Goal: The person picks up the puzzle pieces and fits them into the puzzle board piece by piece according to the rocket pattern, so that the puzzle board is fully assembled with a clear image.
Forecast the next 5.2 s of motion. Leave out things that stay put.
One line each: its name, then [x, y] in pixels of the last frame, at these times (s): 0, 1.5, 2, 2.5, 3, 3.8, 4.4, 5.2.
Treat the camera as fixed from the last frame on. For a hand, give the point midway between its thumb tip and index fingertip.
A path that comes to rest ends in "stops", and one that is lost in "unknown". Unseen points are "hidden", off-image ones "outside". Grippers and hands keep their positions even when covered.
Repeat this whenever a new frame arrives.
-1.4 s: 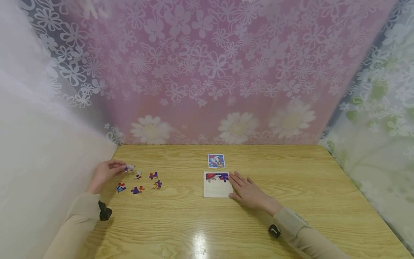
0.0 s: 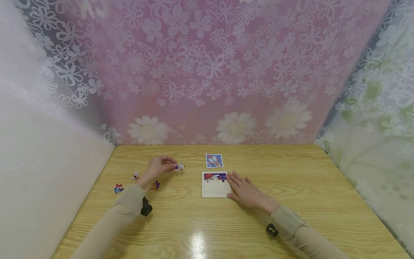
pale lavender and white puzzle piece: [180, 167] [209, 183] stops
left hand: [181, 164] [211, 180] [211, 182] [205, 171] [188, 162] [145, 164] [141, 175] [141, 165]

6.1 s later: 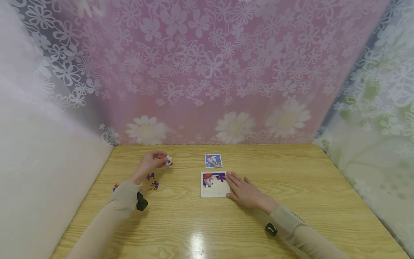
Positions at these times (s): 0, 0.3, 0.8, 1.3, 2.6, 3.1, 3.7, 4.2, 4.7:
white puzzle piece with dark spot and orange tab: [169, 161] [182, 162] [201, 172] [214, 182] stops
left hand: [172, 157] [185, 158] [205, 167] [218, 176] [219, 181] [219, 180] [218, 175] [202, 164] [172, 157]

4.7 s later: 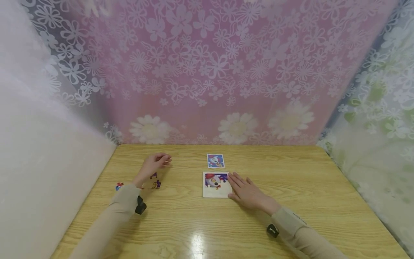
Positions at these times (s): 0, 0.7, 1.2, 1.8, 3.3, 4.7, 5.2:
red and purple puzzle piece: [153, 176] [153, 175] [153, 174] [167, 165] [222, 179] [224, 183] [225, 183]
left hand: [174, 157] [156, 174] [156, 171] [170, 163] [225, 176] [230, 181] [228, 180]

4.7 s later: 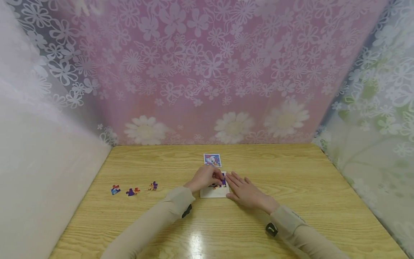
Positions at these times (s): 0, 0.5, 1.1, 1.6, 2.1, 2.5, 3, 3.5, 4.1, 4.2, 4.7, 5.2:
blue and red corner puzzle piece: [116, 189] [116, 189] [116, 189] [116, 189] [116, 189] [116, 189] [116, 189] [115, 189] [117, 185] [118, 183] [134, 177] [155, 173]
left hand: [227, 181] [225, 180] [224, 176] [211, 166] [183, 158] [156, 158] [128, 168] [119, 187] [120, 180] [121, 177] [138, 171] [158, 167]

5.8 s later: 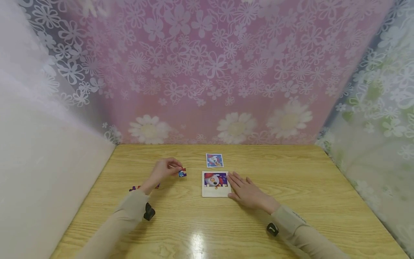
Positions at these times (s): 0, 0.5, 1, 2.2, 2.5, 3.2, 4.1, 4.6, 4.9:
blue and red corner puzzle piece: [182, 173] [202, 181] [208, 190] stops
left hand: [186, 167] [205, 175] [212, 183] [214, 186] [214, 184] [214, 186] [184, 169] [157, 166] [144, 177]

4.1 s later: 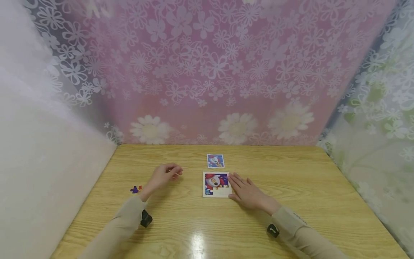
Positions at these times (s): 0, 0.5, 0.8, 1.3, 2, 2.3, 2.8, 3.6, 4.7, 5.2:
purple and orange puzzle piece: [136, 190] [136, 190] [136, 190] [137, 189] [142, 186] [150, 179] [168, 173] [199, 171] [217, 190] [217, 191]
left hand: [185, 169] [159, 166] [145, 177] [141, 189] [144, 182] [152, 176] [169, 170] [200, 167] [220, 187] [220, 188]

